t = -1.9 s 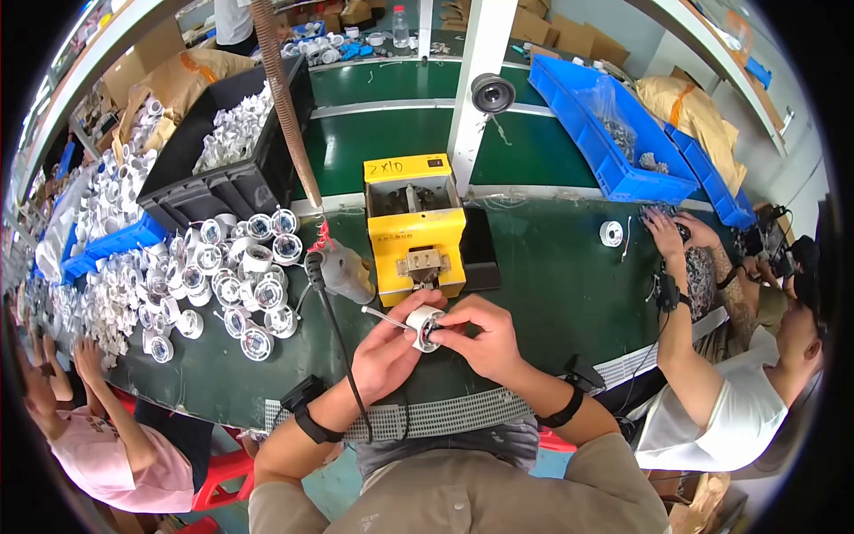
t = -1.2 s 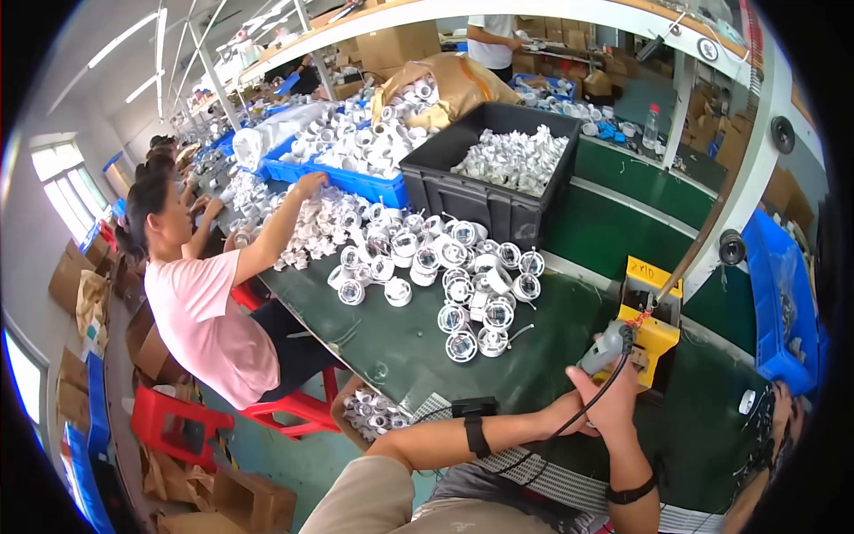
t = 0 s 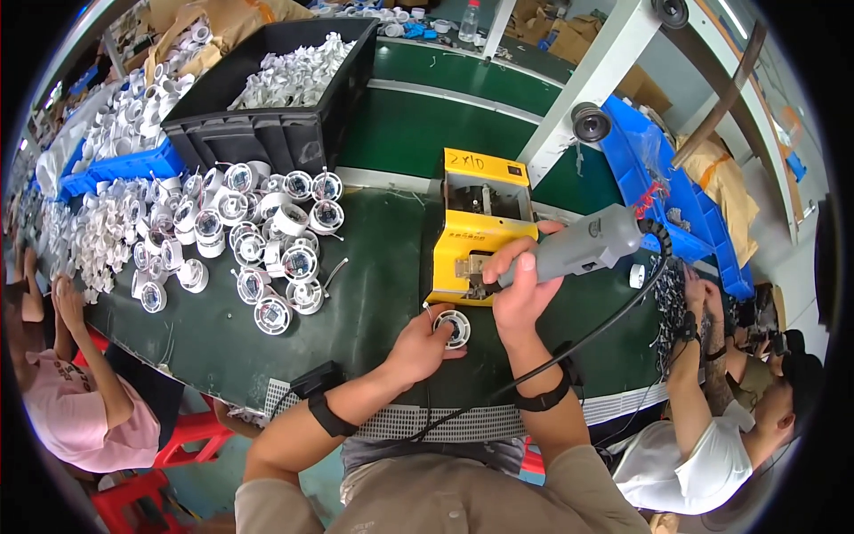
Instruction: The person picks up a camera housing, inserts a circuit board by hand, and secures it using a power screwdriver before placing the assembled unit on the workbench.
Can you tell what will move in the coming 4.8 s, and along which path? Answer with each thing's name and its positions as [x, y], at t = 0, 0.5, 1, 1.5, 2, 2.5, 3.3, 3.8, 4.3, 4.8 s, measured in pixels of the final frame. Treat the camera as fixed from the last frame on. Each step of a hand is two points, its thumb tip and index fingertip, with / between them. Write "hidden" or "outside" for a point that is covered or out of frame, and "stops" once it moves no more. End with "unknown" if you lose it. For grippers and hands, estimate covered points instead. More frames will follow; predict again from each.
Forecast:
grey power screwdriver: [576, 250] [560, 286] [540, 294] [542, 299] [551, 309] [437, 251] stops
white round camera housing: [451, 328] [451, 326] [450, 326] [450, 326] [455, 324] [304, 254] hidden hidden hidden hidden
white round camera housing: [638, 275] [638, 275] [638, 275] [638, 275] [638, 275] [605, 297] [493, 357] [460, 335] [466, 341] [461, 322]
left hand: [451, 323]/[456, 312] [449, 320]/[453, 309] [450, 320]/[454, 310] [451, 320]/[455, 311] [456, 319]/[460, 306] [303, 259]/[262, 216] [415, 289]/[434, 301] [430, 302]/[456, 314] [451, 320]/[464, 317] [438, 309]/[448, 294]
right hand: [524, 254]/[540, 219] [511, 300]/[519, 257] [494, 309]/[503, 266] [500, 311]/[508, 267] [496, 326]/[505, 280] [624, 250]/[643, 254] [453, 364]/[464, 328] [481, 334]/[487, 333] [465, 341]/[469, 333] [483, 339]/[477, 328]

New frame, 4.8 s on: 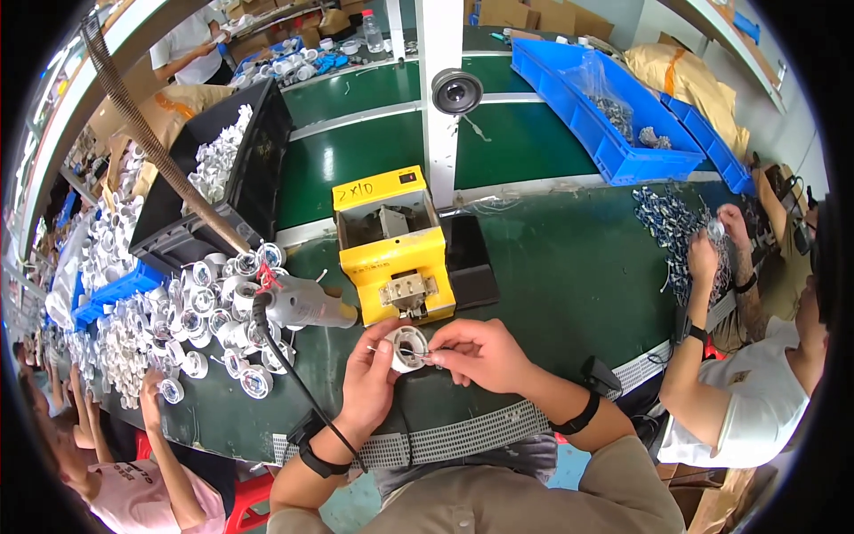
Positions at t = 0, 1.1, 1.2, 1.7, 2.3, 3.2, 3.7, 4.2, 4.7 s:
grey power screwdriver: [306, 306] [306, 306] [306, 306] [421, 301] [427, 256] [421, 315] [411, 319] [397, 322] [393, 332]
white round camera housing: [406, 348] [413, 360] [402, 365] [390, 362] stops
left hand: [387, 339]/[399, 319] [431, 365]/[421, 323] [426, 358]/[421, 330] [416, 343]/[422, 330] [421, 345]/[426, 335] stops
right hand: [439, 356]/[432, 346] [431, 348]/[436, 338] [426, 334]/[431, 325] [389, 340]/[410, 254] [420, 274]/[431, 227] [420, 339]/[425, 286] [431, 333]/[433, 281] [433, 332]/[430, 282] [429, 342]/[427, 293]

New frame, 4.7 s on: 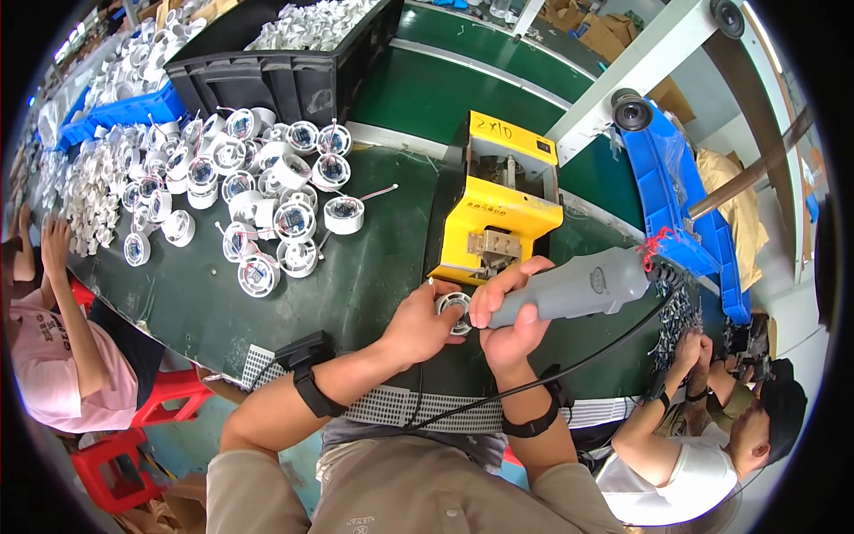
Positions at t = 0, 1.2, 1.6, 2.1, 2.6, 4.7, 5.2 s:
grey power screwdriver: [574, 288] [456, 228] [456, 228] [456, 228] [456, 228] [561, 277] [622, 237]
white round camera housing: hidden [454, 340] [437, 319] [447, 333] [444, 327] [435, 314] [450, 318]
left hand: [462, 307]/[457, 296] [443, 310]/[454, 294] [445, 320]/[444, 292] [433, 291]/[451, 307] [435, 279]/[459, 309] [450, 317]/[460, 292] [453, 318]/[465, 300]
right hand: [532, 309]/[525, 260] [445, 368]/[461, 316] [450, 315]/[446, 315] [478, 325]/[469, 310] [464, 341]/[478, 343] [472, 261]/[512, 204] [574, 227]/[583, 199]

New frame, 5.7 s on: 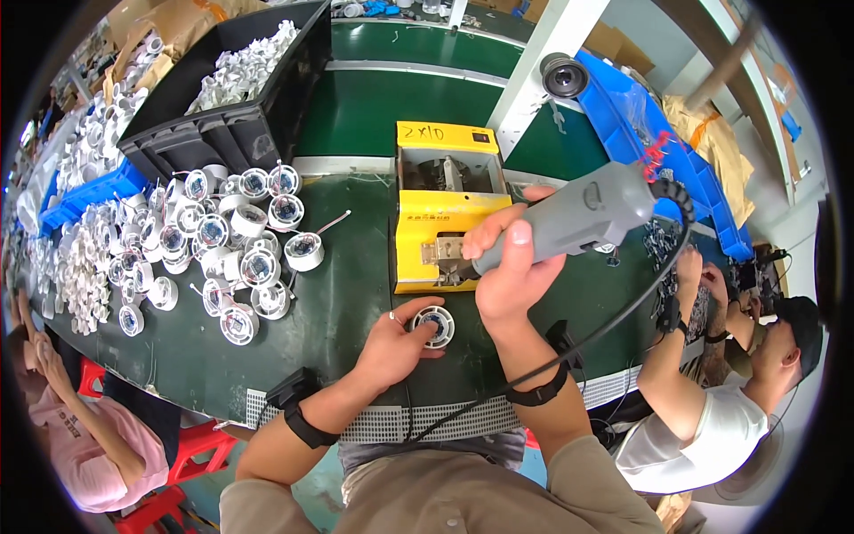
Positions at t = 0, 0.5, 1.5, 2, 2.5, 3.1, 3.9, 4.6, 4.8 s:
grey power screwdriver: [574, 218] [566, 218] [537, 302] [529, 296] [523, 300] [370, 245] stops
white round camera housing: [432, 326] [432, 325] [437, 323] [435, 323] [436, 322] [321, 201] stops
white round camera housing: [606, 246] [606, 246] hidden hidden hidden [599, 236] [435, 333] [429, 338] [427, 346]
left hand: [433, 325]/[441, 305] [434, 324]/[442, 304] [436, 321]/[444, 302] [435, 323]/[444, 302] [437, 322]/[443, 303] [282, 261]/[261, 241] [435, 349]/[441, 324] [401, 294]/[440, 318] [399, 297]/[435, 325]
right hand: [511, 219]/[520, 190] [512, 221]/[518, 189] [497, 312]/[502, 261] [493, 304]/[496, 260] [484, 314]/[486, 263] [591, 230]/[621, 227] [445, 338]/[437, 334] [458, 350]/[466, 345] [451, 364]/[462, 362]

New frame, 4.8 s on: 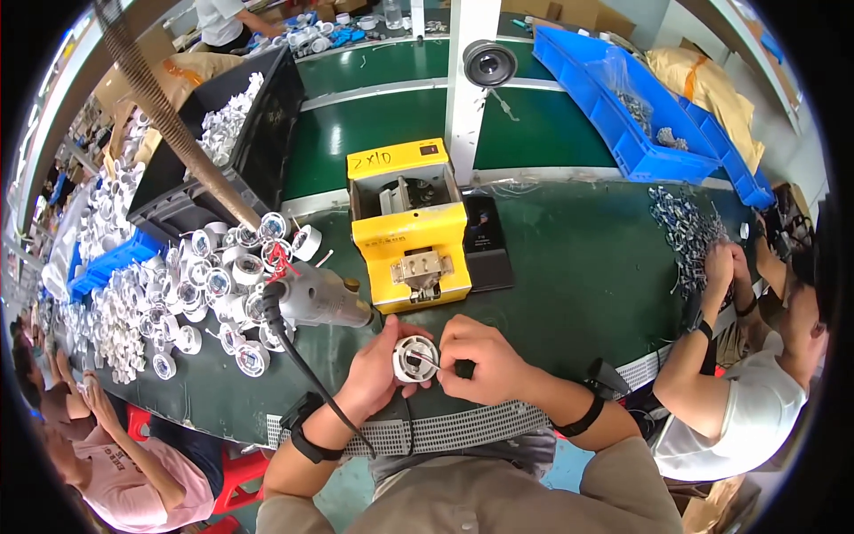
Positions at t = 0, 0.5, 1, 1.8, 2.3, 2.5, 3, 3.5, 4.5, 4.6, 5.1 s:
grey power screwdriver: [320, 298] [320, 298] [320, 298] [320, 298] [320, 298] [320, 298] [487, 269] [506, 210] [475, 289] [469, 287] [460, 289]
white round camera housing: [415, 359] [424, 365] [412, 341] [425, 344] [432, 348] [428, 343] [428, 344] [430, 341] [426, 333] stops
left hand: [388, 315]/[430, 336] [408, 322]/[444, 337] [391, 319]/[414, 307] [417, 339]/[430, 302] [438, 353]/[438, 313] [429, 345]/[435, 309] [425, 344]/[428, 316] [429, 339]/[436, 316] [423, 331]/[431, 313] stops
right hand: [444, 374]/[454, 370] [438, 379]/[450, 375] [443, 353]/[440, 333] [437, 349]/[443, 337] [439, 342]/[441, 323] [438, 316]/[443, 295] [399, 310]/[447, 207] [459, 230]/[473, 182] [445, 316]/[455, 257] [438, 317]/[449, 259] [433, 318]/[442, 266]

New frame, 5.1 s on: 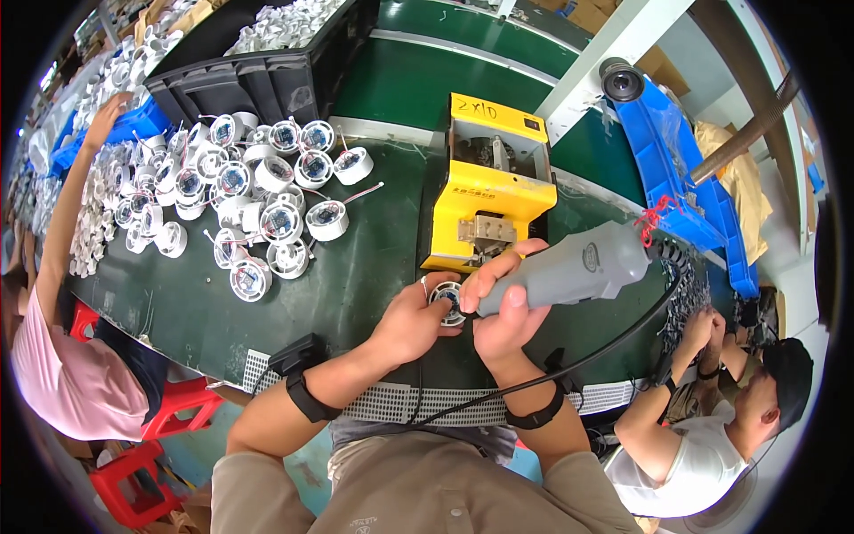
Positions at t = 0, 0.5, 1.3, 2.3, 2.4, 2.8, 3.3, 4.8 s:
grey power screwdriver: [571, 270] [584, 302] [437, 240] [449, 234] stops
white round camera housing: [448, 303] [409, 281] hidden hidden hidden hidden hidden hidden
white round camera housing: hidden hidden [657, 281] [597, 293] [542, 338] [479, 375] [452, 364] [486, 317]
left hand: [450, 299]/[458, 283] [404, 277]/[418, 247] [344, 220]/[346, 206] [468, 317]/[481, 289] [456, 295]/[485, 281] [451, 326]/[460, 312] [453, 360]/[466, 344] [451, 275]/[472, 262]
right hand: [515, 289]/[518, 240] [522, 313]/[530, 254] [390, 258]/[432, 213] [556, 267]/[583, 267] [474, 318]/[522, 299] [464, 327]/[461, 297] [477, 343]/[480, 330] [470, 309]/[484, 295]

